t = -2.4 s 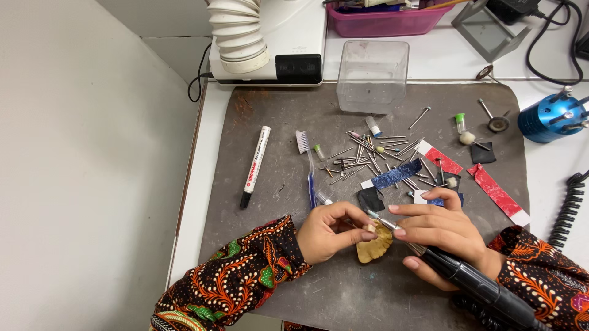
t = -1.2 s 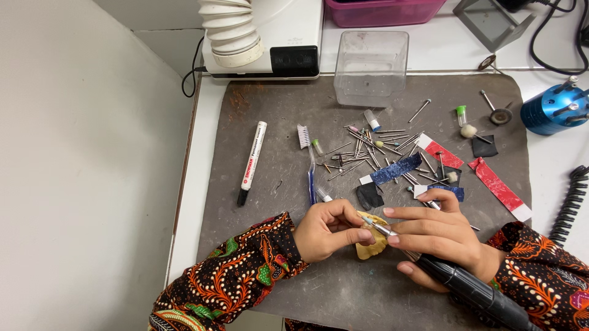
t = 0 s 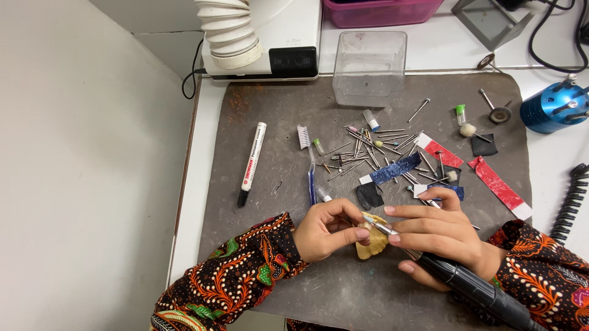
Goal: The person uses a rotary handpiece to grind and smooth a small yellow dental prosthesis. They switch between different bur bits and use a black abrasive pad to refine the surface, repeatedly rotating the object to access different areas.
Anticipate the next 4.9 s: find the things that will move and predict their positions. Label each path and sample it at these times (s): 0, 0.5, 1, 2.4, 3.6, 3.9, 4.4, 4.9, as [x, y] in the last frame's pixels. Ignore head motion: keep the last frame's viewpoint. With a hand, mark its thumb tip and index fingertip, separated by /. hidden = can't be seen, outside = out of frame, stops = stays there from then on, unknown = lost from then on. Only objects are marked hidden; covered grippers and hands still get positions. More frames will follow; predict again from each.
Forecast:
left hand: [362, 233]/[363, 224] [361, 233]/[363, 225] [360, 229]/[370, 221] stops

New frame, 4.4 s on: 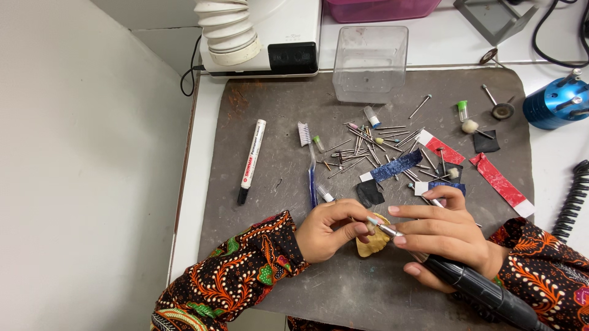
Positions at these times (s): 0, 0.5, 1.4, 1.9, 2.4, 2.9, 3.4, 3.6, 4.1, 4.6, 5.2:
black rotary handpiece: [460, 277] [459, 277] [464, 278] [464, 279] [464, 274] [466, 264] [470, 246] [469, 251] stops
small white dental crown: [370, 227] [369, 228] [367, 222] [366, 222] [367, 222] [366, 222] [352, 202] [352, 201] [352, 202] [352, 202] [357, 206]
left hand: [364, 228]/[374, 222] [365, 229]/[374, 221] [362, 226]/[374, 217] [361, 226]/[374, 217] [361, 225]/[372, 218] [362, 227]/[373, 219] [348, 206]/[355, 196] [349, 206]/[356, 196] [348, 205]/[357, 196] [348, 206]/[357, 197] [355, 211]/[361, 200]
right hand: [404, 264]/[399, 240] [403, 264]/[398, 240] [411, 267]/[405, 242] [409, 265]/[404, 243] [409, 261]/[406, 237] [413, 251]/[410, 223] [415, 223]/[407, 207] [414, 224]/[404, 210] stops

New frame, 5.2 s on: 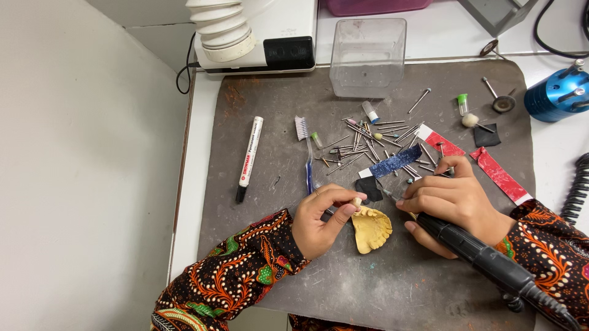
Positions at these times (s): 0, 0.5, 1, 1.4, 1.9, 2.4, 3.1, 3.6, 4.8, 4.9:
black rotary handpiece: [466, 246] [470, 243] [492, 178] [490, 179] [502, 176] [519, 164] [488, 197] [452, 215] [448, 216] [447, 216]
small white dental crown: [356, 202] [357, 203] [363, 203] [368, 210] [365, 215] stops
left hand: [354, 208]/[360, 196] [355, 208]/[361, 197] [360, 207]/[362, 199] [366, 216]/[367, 207] [366, 218]/[362, 210] [366, 218]/[362, 212] [366, 220]/[364, 210] stops
right hand: [412, 221]/[403, 208] [415, 219]/[406, 204] [468, 178]/[440, 180] [471, 179]/[442, 182] [478, 172]/[451, 175] [493, 148]/[469, 151] [437, 184]/[421, 166] [405, 209]/[397, 183] [401, 212]/[392, 186] [399, 211]/[392, 185]

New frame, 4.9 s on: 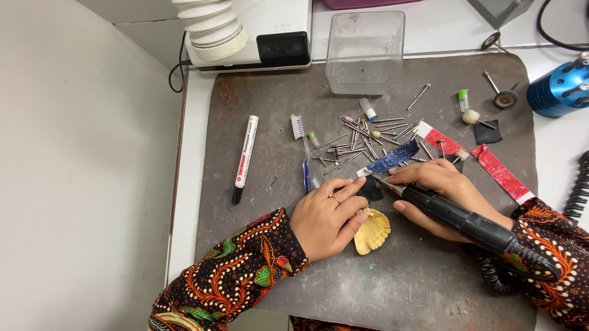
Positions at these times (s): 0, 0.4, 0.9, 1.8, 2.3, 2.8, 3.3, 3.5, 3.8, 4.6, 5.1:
black rotary handpiece: [447, 212] [446, 215] [476, 187] [493, 157] [493, 157] [495, 156] [495, 156] [494, 155] [494, 155] [494, 154] [501, 160]
left hand: [363, 218]/[362, 203] [363, 217]/[362, 204] [363, 217]/[362, 203] [363, 219]/[362, 203] [363, 217]/[362, 205] [359, 211]/[359, 202] [357, 218]/[359, 204] [356, 218]/[358, 206] [355, 219]/[357, 205] [352, 213]/[348, 209] [360, 225]/[356, 202]
right hand: [399, 207]/[391, 181] [398, 209]/[389, 182] [425, 179]/[413, 160] [475, 142]/[444, 153] [475, 142]/[445, 153] [476, 142]/[445, 153] [476, 141]/[445, 152] [476, 141]/[446, 151] [477, 141]/[446, 150] [477, 140]/[446, 151] [474, 145]/[455, 144]

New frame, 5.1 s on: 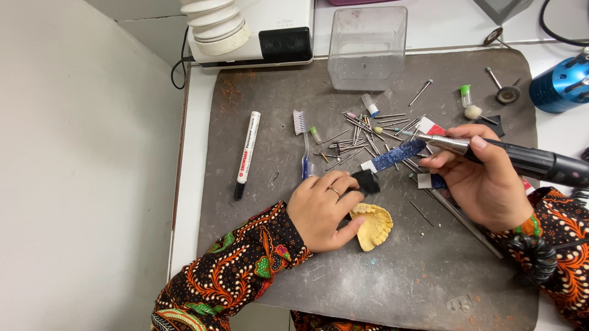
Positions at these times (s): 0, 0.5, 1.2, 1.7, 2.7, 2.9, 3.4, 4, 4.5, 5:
black rotary handpiece: [502, 155] [510, 171] [432, 232] [431, 238] [431, 242] [433, 239] [437, 242] [446, 239] [446, 237] [452, 230]
yellow dental cast: [372, 226] [372, 226] [374, 222] [374, 221] [375, 219] [379, 216] [379, 218] [381, 215] stops
left hand: [361, 220]/[357, 198] [364, 221]/[350, 201] [358, 228]/[351, 224] [366, 247]/[365, 209] [370, 234]/[371, 220] [358, 224]/[367, 213] [363, 227]/[359, 213] [361, 224]/[358, 204] [361, 221]/[360, 201] [360, 218]/[359, 202]
right hand: [475, 140]/[456, 140] [469, 154]/[456, 138] [394, 238]/[392, 202] [395, 233]/[389, 205] [392, 232]/[394, 204] [390, 233]/[396, 202] [390, 231]/[395, 207] [393, 225]/[396, 202] [393, 224]/[396, 200] [396, 216]/[396, 195]

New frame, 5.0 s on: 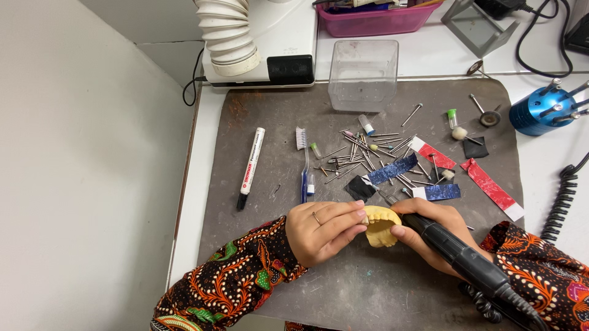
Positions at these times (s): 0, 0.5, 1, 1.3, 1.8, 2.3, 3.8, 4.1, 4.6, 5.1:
black rotary handpiece: [447, 245] [433, 250] [425, 252] [424, 254] [432, 256] [440, 255] [436, 251] [436, 251] [433, 250] [413, 260]
yellow dental cast: [381, 225] [377, 223] [377, 228] [377, 230] [380, 231] [382, 228] [378, 224] [378, 225] [376, 224] [370, 235]
left hand: [362, 230]/[362, 213] [361, 229]/[358, 198] [366, 238]/[371, 214] [365, 243]/[372, 221] [366, 243]/[369, 223] [362, 234]/[361, 222] [358, 229]/[358, 211] [359, 230]/[358, 211] [354, 221]/[360, 207] [357, 233]/[365, 220]
right hand: [394, 231]/[394, 211] [392, 241]/[398, 213] [393, 241]/[391, 216] [399, 240]/[393, 218] [390, 250]/[397, 219] [392, 242]/[397, 216] [389, 238]/[391, 213] [388, 238]/[389, 213] [386, 239]/[387, 214] [377, 254]/[390, 232]

